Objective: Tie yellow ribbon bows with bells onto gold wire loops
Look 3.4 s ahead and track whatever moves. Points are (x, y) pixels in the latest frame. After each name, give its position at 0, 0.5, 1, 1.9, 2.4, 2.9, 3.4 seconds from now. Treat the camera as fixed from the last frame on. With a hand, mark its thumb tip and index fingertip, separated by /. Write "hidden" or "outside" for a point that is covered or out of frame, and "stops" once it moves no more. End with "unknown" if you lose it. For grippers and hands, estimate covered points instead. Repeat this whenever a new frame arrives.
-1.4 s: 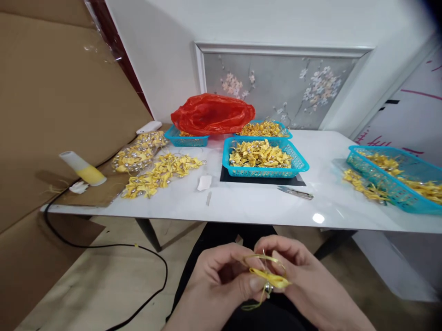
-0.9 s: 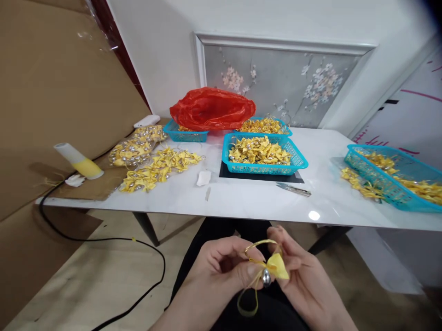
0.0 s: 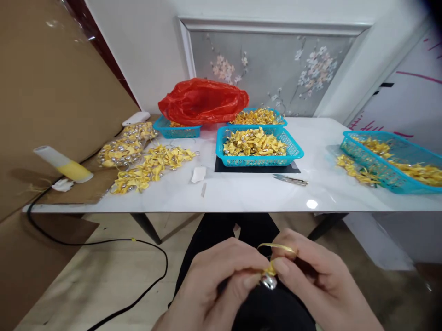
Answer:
yellow ribbon bow with bell on gold wire loop: (271, 268) (264, 265) (256, 258) (247, 274) (244, 239) (248, 239) (248, 236)
left hand: (259, 279)/(276, 271) (281, 301)/(271, 260) (264, 268)/(257, 256) (247, 292)/(252, 234) (239, 244)/(235, 219) (243, 238)/(239, 232) (240, 238)/(242, 232)
right hand: (273, 259)/(278, 285) (269, 249)/(284, 280) (274, 236)/(269, 246) (259, 267)/(242, 242) (255, 230)/(249, 246) (254, 221)/(256, 240) (257, 221)/(252, 236)

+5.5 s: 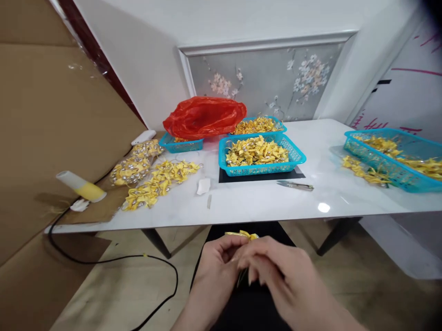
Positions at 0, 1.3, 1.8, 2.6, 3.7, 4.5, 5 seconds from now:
yellow ribbon bow with bell on gold wire loop: (243, 237) (248, 199) (244, 198) (241, 198) (241, 202) (243, 202) (239, 206)
left hand: (258, 246)/(257, 247) (250, 201)/(252, 210) (245, 192)/(245, 203) (244, 202)/(249, 207) (239, 193)/(238, 201) (236, 203)/(234, 201) (230, 202)/(234, 203)

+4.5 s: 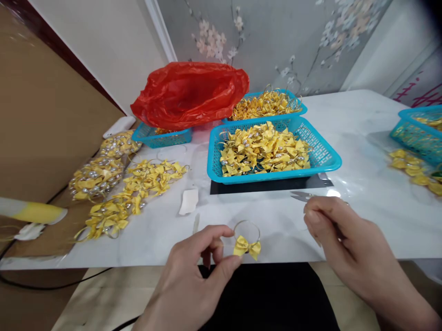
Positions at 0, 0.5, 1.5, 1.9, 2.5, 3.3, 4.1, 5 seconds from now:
yellow ribbon bow with bell on gold wire loop: (247, 245) (240, 242) (247, 240) (249, 251) (245, 264) (233, 260) (253, 241) (251, 255)
metal thread snips: (311, 198) (311, 198) (311, 198) (311, 198) (311, 198) (311, 198) (319, 199) (305, 246)
left hand: (235, 247)/(232, 240) (226, 238)/(233, 236) (239, 249)/(233, 233) (251, 245)/(249, 266) (246, 268)/(230, 289) (224, 247)/(231, 264) (253, 233)/(266, 249) (248, 233)/(244, 258)
right hand: (310, 219)/(310, 226) (289, 219)/(281, 224) (249, 226)/(257, 248) (250, 234)/(266, 258) (248, 243)/(254, 266) unknown

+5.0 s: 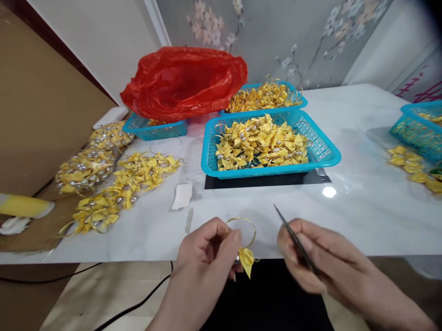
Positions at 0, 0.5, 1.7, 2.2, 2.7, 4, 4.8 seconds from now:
yellow ribbon bow with bell on gold wire loop: (242, 253) (215, 275) (220, 276) (201, 249) (202, 254) (251, 326) outside
metal thread snips: (298, 244) (259, 273) (260, 269) (285, 207) (294, 206) stops
left hand: (241, 230)/(235, 255) (216, 243)/(208, 273) (218, 245)/(208, 274) (201, 226)/(206, 248) (216, 230)/(209, 242) (248, 319)/outside outside
right hand: (295, 233)/(291, 259) (261, 273)/(258, 273) (257, 275)/(258, 270) (284, 211)/(285, 193) (265, 262)/(248, 257) (254, 294)/(257, 322) outside

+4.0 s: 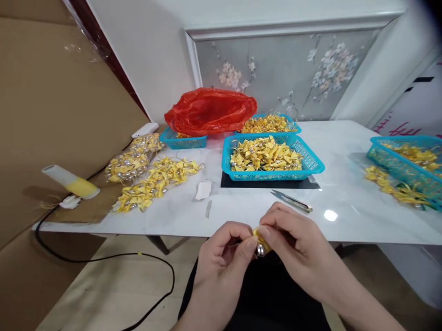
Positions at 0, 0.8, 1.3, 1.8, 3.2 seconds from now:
yellow ribbon bow with bell on gold wire loop: (260, 243) (255, 259) (262, 280) (248, 252) (203, 249)
left hand: (258, 237)/(256, 252) (252, 252)/(258, 268) (240, 240)/(252, 260) (242, 248)/(241, 257) (198, 246)/(198, 266)
right hand: (262, 226)/(263, 243) (261, 243)/(257, 262) (257, 248)/(269, 278) (270, 229)/(264, 244) (216, 256)/(214, 269)

